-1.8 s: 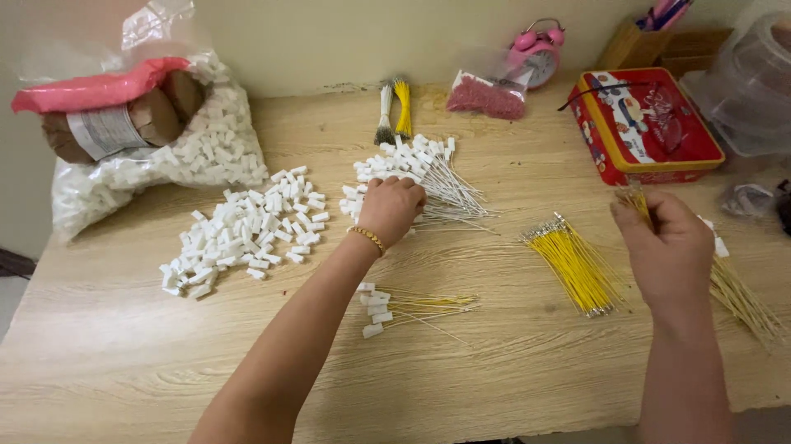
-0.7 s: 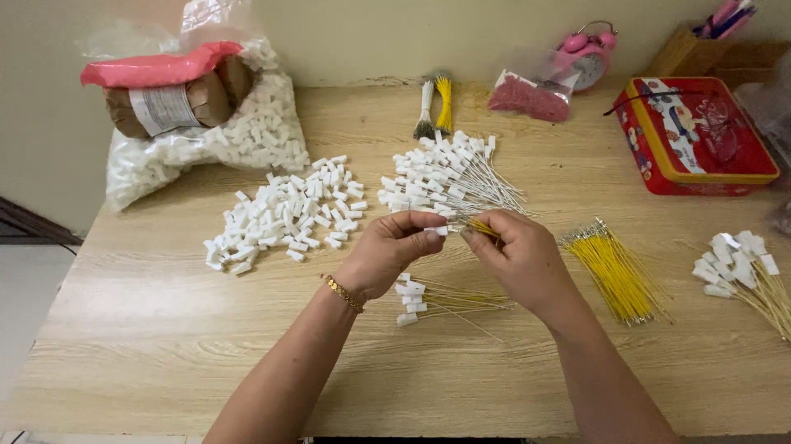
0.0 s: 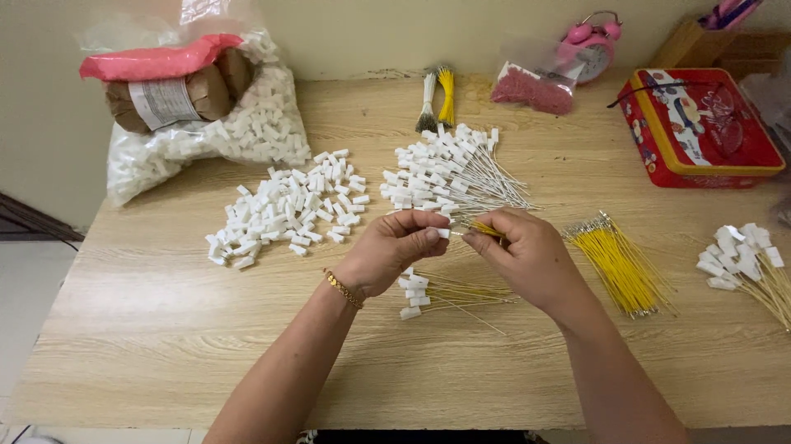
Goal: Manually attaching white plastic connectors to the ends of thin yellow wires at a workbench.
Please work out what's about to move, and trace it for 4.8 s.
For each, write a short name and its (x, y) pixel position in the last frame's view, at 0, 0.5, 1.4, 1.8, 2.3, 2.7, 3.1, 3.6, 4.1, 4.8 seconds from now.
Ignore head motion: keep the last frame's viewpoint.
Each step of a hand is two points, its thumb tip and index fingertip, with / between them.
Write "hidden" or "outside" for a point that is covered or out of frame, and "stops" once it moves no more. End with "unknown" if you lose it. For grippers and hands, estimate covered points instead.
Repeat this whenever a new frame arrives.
small bunch of yellow wires: (484, 228) (476, 229) (458, 250) (556, 191) (523, 207) (505, 214) (486, 217) (475, 228) (477, 226) (465, 228)
white connector with wire: (442, 233) (444, 237) (439, 260) (427, 257) (412, 254) (412, 254) (412, 254) hidden hidden hidden
white connector with wire: hidden hidden hidden hidden hidden (418, 187) (438, 212) (446, 230) (434, 227) (433, 234)
left hand: (435, 234)/(441, 220) (435, 236)/(442, 224) (433, 262)/(435, 253) (413, 261)/(418, 257) (421, 192)/(418, 183) (422, 195)/(421, 186) (439, 211)/(441, 200) (441, 228)/(445, 222) (425, 230)/(426, 211) (421, 229)/(420, 212)
right hand: (473, 239)/(471, 238) (464, 241)/(464, 244) (451, 259)/(458, 269) (543, 198)/(535, 199) (513, 209)/(512, 214) (484, 222)/(488, 220) (467, 226)/(468, 228) (456, 236)/(457, 238) (459, 235)/(461, 236) (449, 239)/(451, 240)

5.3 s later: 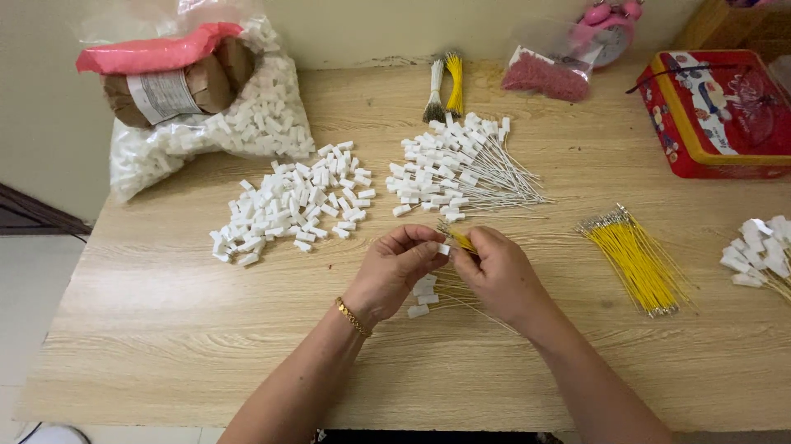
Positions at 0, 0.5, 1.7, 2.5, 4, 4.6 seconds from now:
small bunch of yellow wires: (461, 241) (545, 183) (494, 226) (471, 232) (492, 225) (476, 230)
left hand: (437, 245)/(433, 233) (437, 218)/(439, 208) (440, 229)/(441, 215) (435, 235)/(438, 220) (440, 227)/(448, 217) (433, 228)/(441, 223)
right hand: (450, 254)/(462, 259) (535, 190)/(524, 188) (477, 234)/(483, 230) (460, 241)/(462, 239) (478, 233)/(476, 225) (464, 239)/(459, 237)

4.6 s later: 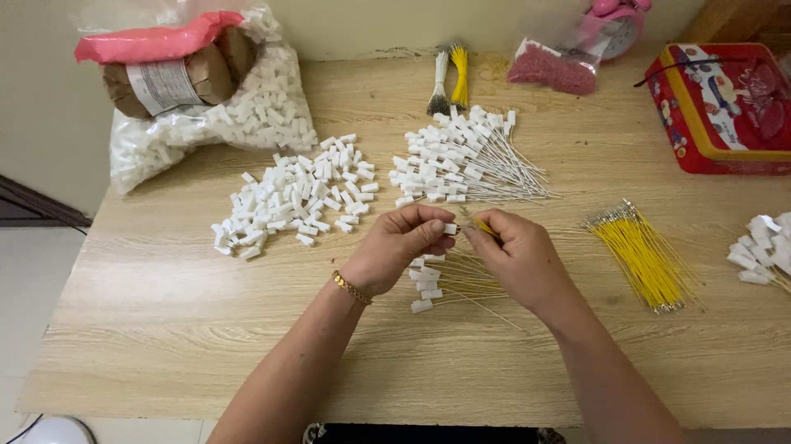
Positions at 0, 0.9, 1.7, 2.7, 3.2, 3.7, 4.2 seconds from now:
small bunch of yellow wires: (484, 226) (490, 224) (475, 224) (512, 213) (491, 224) (488, 228) (484, 237)
white connector with wire: hidden hidden hidden (444, 207) (442, 225) (452, 233) (460, 238)
left hand: (440, 223)/(447, 218) (441, 220)/(449, 215) (446, 232)/(449, 227) (450, 215)/(448, 200) (443, 228)/(444, 214) (442, 229)/(447, 221) (447, 233)/(452, 227)
right hand: (471, 236)/(466, 233) (476, 230)/(476, 233) (483, 234)/(477, 243) (487, 218)/(490, 213) (480, 230)/(479, 222) (472, 238)/(471, 236) (471, 241)/(471, 243)

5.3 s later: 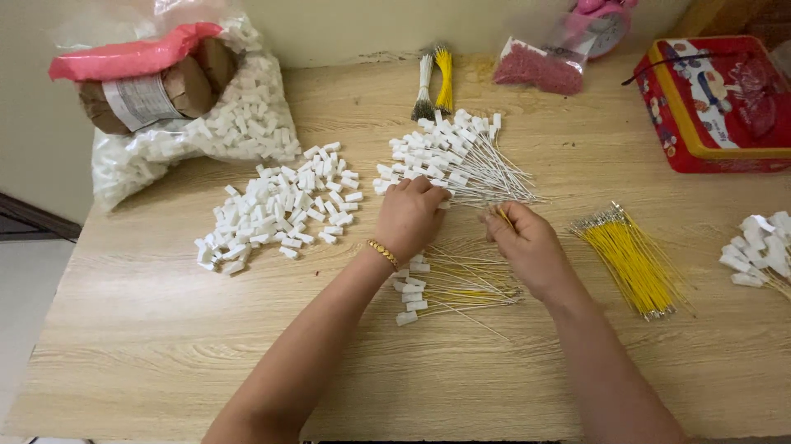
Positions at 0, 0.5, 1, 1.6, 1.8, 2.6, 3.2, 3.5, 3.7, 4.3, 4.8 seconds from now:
small bunch of yellow wires: (504, 216) (470, 234) (465, 233) (462, 241) (459, 239) (517, 197) (519, 194) (526, 200) (509, 204) (479, 207) (464, 226)
white connector with wire: (444, 203) (441, 229) (429, 238) (424, 237) (424, 238) (410, 250) (419, 238) (419, 238) (419, 238) (419, 238) hidden
white connector with wire: hidden hidden hidden hidden hidden hidden hidden (400, 188) (399, 188) (391, 187) (409, 233)
left hand: (440, 211)/(444, 198) (431, 235)/(438, 225) (423, 234)/(425, 224) (421, 242)/(421, 223) (420, 239)/(420, 223) (431, 248)/(434, 239) (415, 195)/(417, 175) (397, 198)/(399, 186) (397, 198)/(400, 189) (399, 197)/(398, 184) (414, 243)/(411, 219)
right hand: (486, 218)/(482, 229) (452, 241)/(452, 245) (445, 242)/(446, 238) (440, 247)/(442, 246) (445, 249)/(444, 246) (501, 197)/(486, 201) (513, 191)/(497, 192) (500, 199)/(494, 201) (483, 208)/(484, 199) (458, 215)/(457, 208) (442, 241)/(442, 235)

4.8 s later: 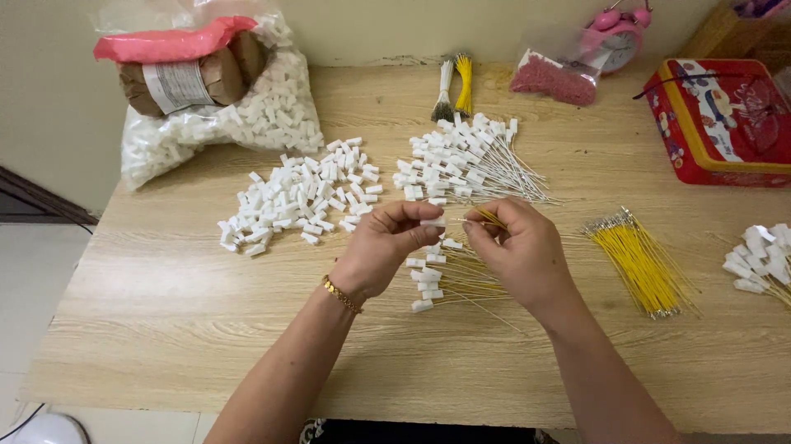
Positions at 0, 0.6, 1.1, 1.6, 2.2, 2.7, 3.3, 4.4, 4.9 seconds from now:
small bunch of yellow wires: (489, 217) (483, 227) (472, 233) (483, 225) (500, 212) (485, 225) (494, 228) (488, 230) (485, 229)
white connector with wire: (434, 222) (439, 226) (446, 235) (447, 241) hidden hidden hidden hidden hidden
white connector with wire: hidden hidden hidden (441, 200) (438, 202) (457, 223) (461, 230) stops
left hand: (438, 232)/(437, 209) (430, 226)/(433, 212) (437, 232)/(438, 220) (446, 247)/(446, 235) (437, 210)/(433, 200) (450, 224)/(453, 218) (454, 227)/(456, 221) (442, 220)/(447, 215) (449, 226)/(450, 220)
right hand: (467, 230)/(468, 225) (464, 232)/(464, 231) (464, 239)/(465, 239) (481, 232)/(472, 237) (490, 218)/(490, 210) (472, 235)/(471, 233) (474, 233)/(470, 223) (474, 236)/(472, 237) (474, 237)/(470, 238)

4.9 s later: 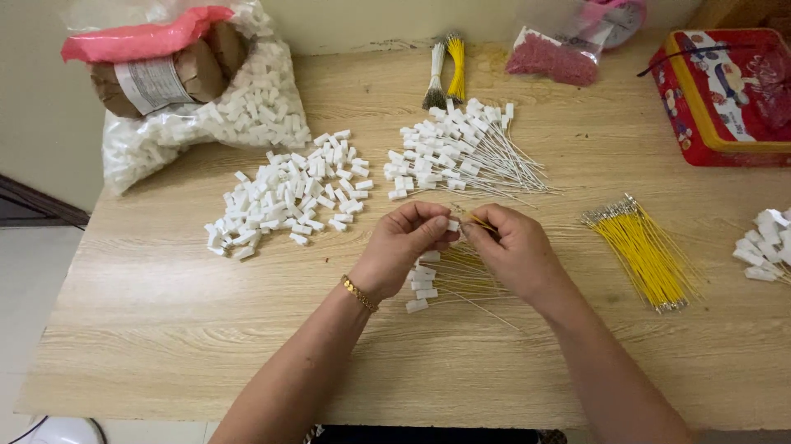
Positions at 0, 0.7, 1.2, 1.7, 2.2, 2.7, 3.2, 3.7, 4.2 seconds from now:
small bunch of yellow wires: (481, 223) (500, 193) (470, 214) (466, 219) (481, 218) (472, 222) (480, 218) (505, 202) (484, 219)
white connector with wire: (452, 226) (427, 223) hidden hidden hidden hidden hidden hidden hidden
white connector with wire: hidden (397, 170) (450, 211) (444, 218) (437, 219) (443, 229) (431, 232) (433, 230) hidden
white connector with wire: hidden hidden hidden hidden hidden hidden hidden (438, 179) (444, 213)
left hand: (443, 221)/(444, 215) (398, 174)/(397, 163) (441, 214)/(445, 202) (437, 217)/(442, 213) (432, 219)/(439, 204) (439, 229)/(444, 215) (443, 240)/(443, 224) (435, 185)/(437, 175) (441, 219)/(443, 199)
right hand: (469, 232)/(465, 233) (493, 200)/(496, 195) (463, 222)/(465, 214) (461, 226)/(459, 222) (464, 229)/(461, 231) (463, 232)/(459, 235) (477, 217)/(470, 224) (504, 207)/(501, 203) (476, 223)/(475, 218)

